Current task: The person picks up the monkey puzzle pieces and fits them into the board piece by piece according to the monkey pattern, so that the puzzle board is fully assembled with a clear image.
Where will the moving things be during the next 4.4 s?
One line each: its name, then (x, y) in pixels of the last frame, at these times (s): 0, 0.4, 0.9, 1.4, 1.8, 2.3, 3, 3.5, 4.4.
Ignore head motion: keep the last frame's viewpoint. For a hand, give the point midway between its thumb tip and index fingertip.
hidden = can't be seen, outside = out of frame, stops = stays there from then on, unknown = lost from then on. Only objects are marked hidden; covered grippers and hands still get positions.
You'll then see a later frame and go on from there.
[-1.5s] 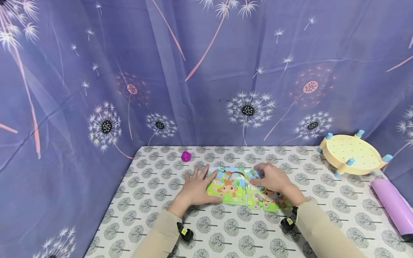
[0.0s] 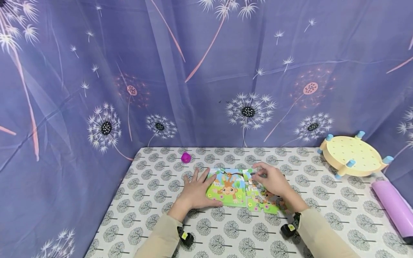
blue sky corner puzzle piece: (248, 175) (241, 174) (221, 175) (217, 173) stops
right hand: (254, 172) (247, 172) (229, 174) (222, 174) (223, 173) (249, 167) (267, 175) (270, 177) (271, 178)

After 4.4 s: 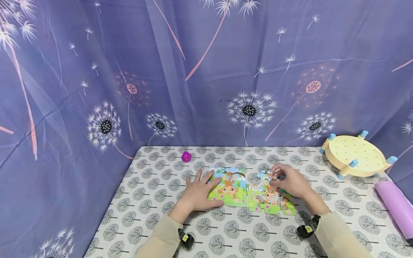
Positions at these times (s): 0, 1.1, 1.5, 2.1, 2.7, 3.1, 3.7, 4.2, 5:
branch and monkey tail puzzle piece: (266, 176) (261, 173) (250, 175) (231, 174) (227, 173) stops
right hand: (272, 178) (269, 172) (256, 174) (238, 174) (235, 174) (234, 173) (243, 171) (269, 171) (286, 176)

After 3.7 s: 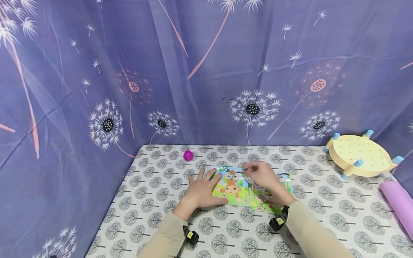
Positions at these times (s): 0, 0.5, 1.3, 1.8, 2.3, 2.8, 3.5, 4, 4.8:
curved branch corner puzzle piece: (285, 177) (285, 177) (285, 177) (284, 176) (284, 176) (284, 176) (279, 174) (257, 174) (241, 174)
right hand: (246, 170) (272, 171) (289, 176) (287, 177) (288, 178) (289, 176) (285, 170) (263, 171) (246, 172)

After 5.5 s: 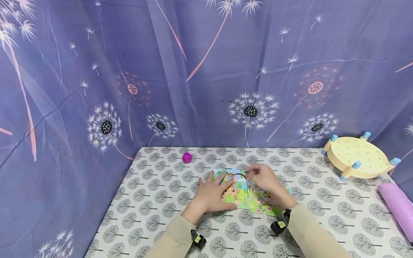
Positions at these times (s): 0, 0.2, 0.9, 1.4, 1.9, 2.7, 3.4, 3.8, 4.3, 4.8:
white fence puzzle piece: (254, 191) (254, 191) (254, 191) (256, 190) (256, 190) (249, 185) (225, 182) (217, 183) stops
right hand: (248, 173) (252, 176) (259, 192) (259, 193) (260, 192) (255, 181) (235, 181) (227, 183) stops

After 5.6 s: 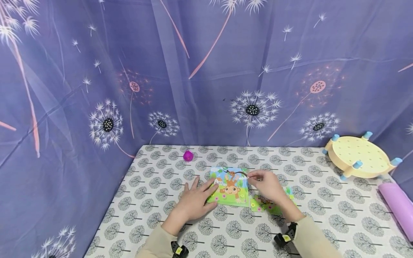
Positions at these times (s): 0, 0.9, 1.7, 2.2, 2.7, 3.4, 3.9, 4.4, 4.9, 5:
monkey face center puzzle piece: hidden (271, 190) (272, 190) (271, 190) (270, 191) (259, 188) (243, 185) (230, 182) stops
right hand: (250, 179) (273, 193) (275, 195) (277, 193) (276, 189) (265, 184) (250, 183) (236, 181) stops

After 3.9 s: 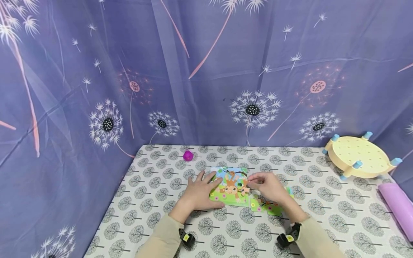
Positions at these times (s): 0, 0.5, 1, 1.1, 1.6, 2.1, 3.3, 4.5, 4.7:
monkey face center puzzle piece: (243, 185) (230, 182) stops
right hand: (250, 183) (235, 181) (233, 180) (232, 180) (233, 180) (242, 177) (289, 191) (294, 192) (294, 190)

